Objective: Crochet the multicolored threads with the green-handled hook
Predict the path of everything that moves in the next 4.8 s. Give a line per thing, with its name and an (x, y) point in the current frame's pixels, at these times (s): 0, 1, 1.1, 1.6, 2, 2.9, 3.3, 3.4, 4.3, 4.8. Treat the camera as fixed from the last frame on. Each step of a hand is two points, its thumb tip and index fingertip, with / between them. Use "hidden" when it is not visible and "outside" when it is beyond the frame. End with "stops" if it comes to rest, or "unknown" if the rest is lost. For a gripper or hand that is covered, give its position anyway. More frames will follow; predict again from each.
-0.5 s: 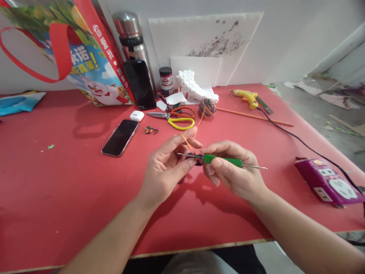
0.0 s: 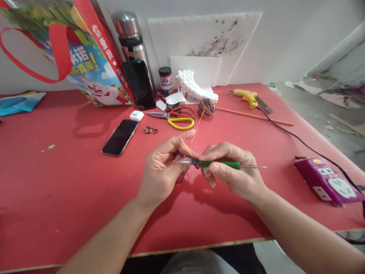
green-handled crochet hook: (220, 164) (220, 157) (220, 156) (221, 160) (220, 155) (222, 159) stops
multicolored thread crochet piece: (192, 164) (192, 156) stops
left hand: (197, 154)/(195, 133) (196, 152)/(192, 126) (198, 152)/(192, 126) (197, 152)/(190, 124) (197, 149)/(189, 127) (199, 152)/(188, 127) (200, 152)/(189, 127) (201, 153)/(189, 128) (198, 151)/(190, 127) (195, 149)/(187, 127)
right hand: (208, 166)/(205, 160) (212, 153)/(209, 152) (211, 152)/(207, 151) (207, 159)/(198, 149) (211, 150)/(203, 150) (210, 155)/(198, 148) (213, 154)/(198, 148) (213, 154)/(198, 148) (213, 155)/(201, 151) (212, 154)/(199, 147)

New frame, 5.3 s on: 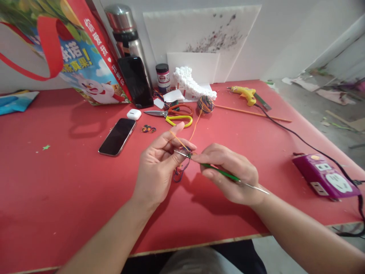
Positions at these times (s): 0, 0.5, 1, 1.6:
green-handled crochet hook: (221, 172) (222, 169) (223, 159) (223, 157)
right hand: (202, 174)/(190, 163) (204, 170)/(194, 159) (209, 152)/(199, 151) (211, 149)/(200, 149)

